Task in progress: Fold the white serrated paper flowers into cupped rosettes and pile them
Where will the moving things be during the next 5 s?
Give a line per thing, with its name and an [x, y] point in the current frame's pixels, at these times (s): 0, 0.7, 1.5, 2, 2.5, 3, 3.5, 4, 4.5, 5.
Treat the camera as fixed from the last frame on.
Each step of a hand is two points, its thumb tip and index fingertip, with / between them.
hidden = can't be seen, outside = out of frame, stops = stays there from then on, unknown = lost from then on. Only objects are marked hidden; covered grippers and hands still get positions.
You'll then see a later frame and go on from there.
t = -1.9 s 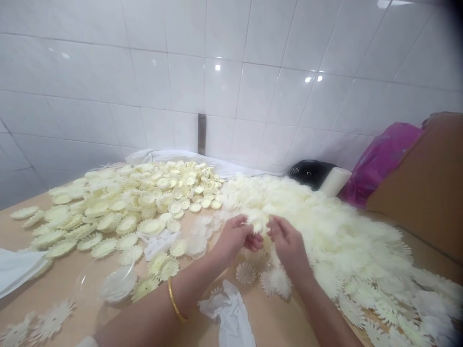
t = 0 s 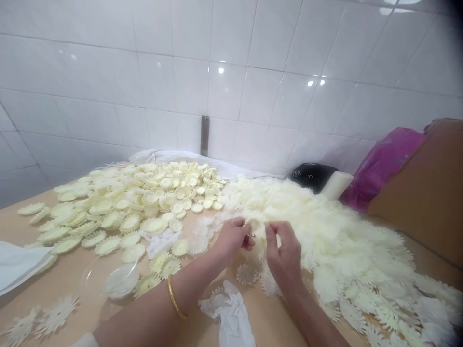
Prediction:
small stack of cream serrated paper flowers: [255, 227] [269, 238] [271, 234] [268, 232] [257, 243] [255, 247] [253, 251] [252, 249] [247, 253] [259, 245]
left hand: [258, 226]/[250, 229] [269, 236]/[257, 243] [228, 265]/[234, 269] unknown
right hand: [268, 228]/[265, 232] [268, 223]/[267, 233] [270, 223]/[279, 240] [265, 226]/[270, 241] [257, 232]/[267, 249] [242, 249]/[248, 268] [253, 237]/[266, 256] [252, 235]/[262, 254] [248, 240]/[258, 259] [260, 231]/[265, 249]

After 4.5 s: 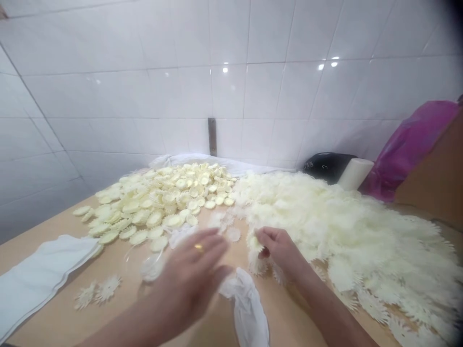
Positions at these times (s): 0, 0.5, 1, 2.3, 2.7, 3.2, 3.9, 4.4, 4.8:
small stack of cream serrated paper flowers: [255, 242] [267, 234] [269, 233] [276, 231] [273, 220] [270, 217] [271, 221] [275, 220] [270, 221]
left hand: [241, 271]/[251, 262] [233, 201]/[230, 200] [234, 205]/[230, 199] [229, 262]/[230, 268] [274, 220]/[273, 221] [272, 215]/[270, 224] [269, 208]/[268, 227] [273, 220]/[268, 224] [272, 215]/[270, 224]
right hand: [255, 230]/[267, 247] [267, 222]/[273, 239] [268, 220]/[274, 238] [274, 219]/[282, 236] [279, 215]/[277, 223] [279, 214]/[278, 219] [269, 220]/[276, 226] [280, 212]/[279, 221] [276, 215]/[277, 230]

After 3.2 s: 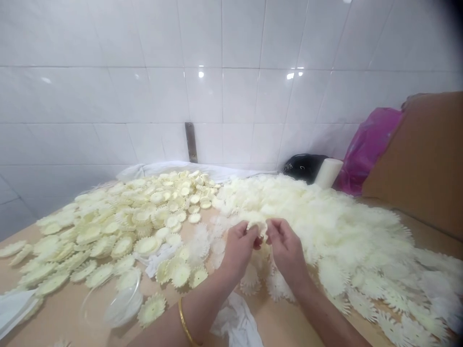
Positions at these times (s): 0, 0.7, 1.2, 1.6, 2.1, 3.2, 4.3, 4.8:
small stack of cream serrated paper flowers: [258, 228] [260, 234] [264, 231] [259, 234] [255, 241] [266, 254] [260, 244] [259, 248]
left hand: [261, 226]/[259, 237] [256, 220]/[258, 240] [262, 231]/[257, 237] [260, 226]/[259, 236] [255, 221]/[255, 237] [278, 242]/[269, 253] [269, 237]/[268, 241] [256, 217]/[270, 246]
right hand: [268, 225]/[266, 230] [258, 233]/[266, 238] [268, 223]/[268, 232] [265, 225]/[267, 242] [254, 240]/[259, 240] [295, 208]/[300, 227] [275, 221]/[271, 227] [263, 231]/[260, 235]

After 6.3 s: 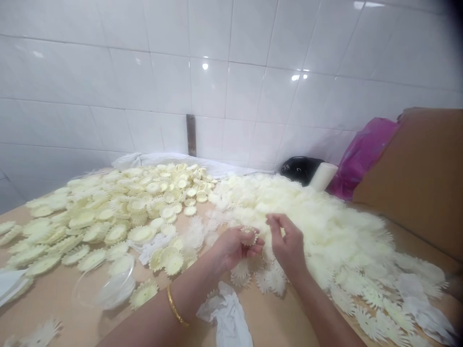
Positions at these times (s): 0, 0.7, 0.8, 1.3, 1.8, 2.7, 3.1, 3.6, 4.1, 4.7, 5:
left hand: [257, 237]/[259, 232] [253, 227]/[252, 233] [253, 226]/[252, 233] [248, 215]/[249, 235] [253, 217]/[262, 233] [259, 229]/[262, 238] [259, 233]/[258, 240] [255, 217]/[255, 242] [253, 217]/[256, 241] [257, 235]/[252, 237] [259, 227]/[250, 239]
right hand: [272, 219]/[267, 220] [271, 218]/[265, 220] [270, 219]/[264, 221] [264, 222]/[259, 218] [259, 223]/[263, 232] [288, 215]/[283, 218] [271, 219]/[267, 222] [256, 227]/[250, 227] [287, 215]/[284, 227] [273, 218]/[275, 231] [273, 218]/[272, 224]

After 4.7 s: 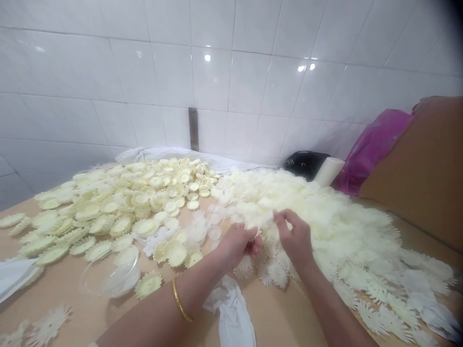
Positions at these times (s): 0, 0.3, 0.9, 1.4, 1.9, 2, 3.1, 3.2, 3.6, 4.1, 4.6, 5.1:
small stack of cream serrated paper flowers: [256, 234] [255, 233] [260, 232] [252, 232] [255, 232] [256, 232] [262, 232] [262, 231] [253, 233] [247, 224] [256, 221] [261, 224]
left hand: [260, 229]/[255, 231] [261, 221]/[252, 233] [259, 215]/[257, 240] [256, 216]/[256, 228] [261, 222]/[250, 231] [260, 217]/[251, 233] [266, 217]/[255, 234] [265, 217]/[253, 234] [260, 222]/[254, 230] [250, 213]/[243, 227] [257, 208]/[248, 229] [264, 210]/[256, 228]
right hand: [276, 213]/[278, 225] [277, 212]/[274, 218] [267, 216]/[269, 228] [287, 207]/[291, 228] [278, 212]/[278, 218] [268, 215]/[266, 223] [275, 212]/[274, 221] [284, 207]/[282, 217] [280, 210]/[287, 223] [252, 208]/[248, 217] [263, 206]/[265, 221] [277, 201]/[276, 219]

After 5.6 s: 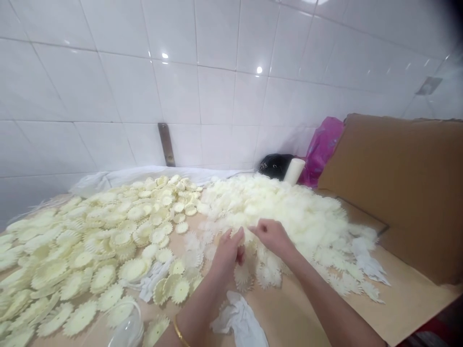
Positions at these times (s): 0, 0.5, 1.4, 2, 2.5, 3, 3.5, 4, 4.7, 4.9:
small stack of cream serrated paper flowers: [241, 241] [242, 255] [241, 251] [233, 256] [237, 260] [225, 254] [228, 253] [237, 256] [245, 252] [236, 252]
left hand: [244, 227]/[241, 235] [245, 241]/[246, 259] [244, 249]/[246, 258] [239, 250]/[239, 264] [242, 252]/[239, 249] [232, 242]/[230, 252] [218, 236]/[235, 245] [240, 248]/[243, 252] [249, 249]/[245, 260] [240, 251]/[236, 255]
right hand: [250, 224]/[268, 236] [249, 228]/[248, 238] [247, 236]/[248, 246] [254, 234]/[255, 240] unknown

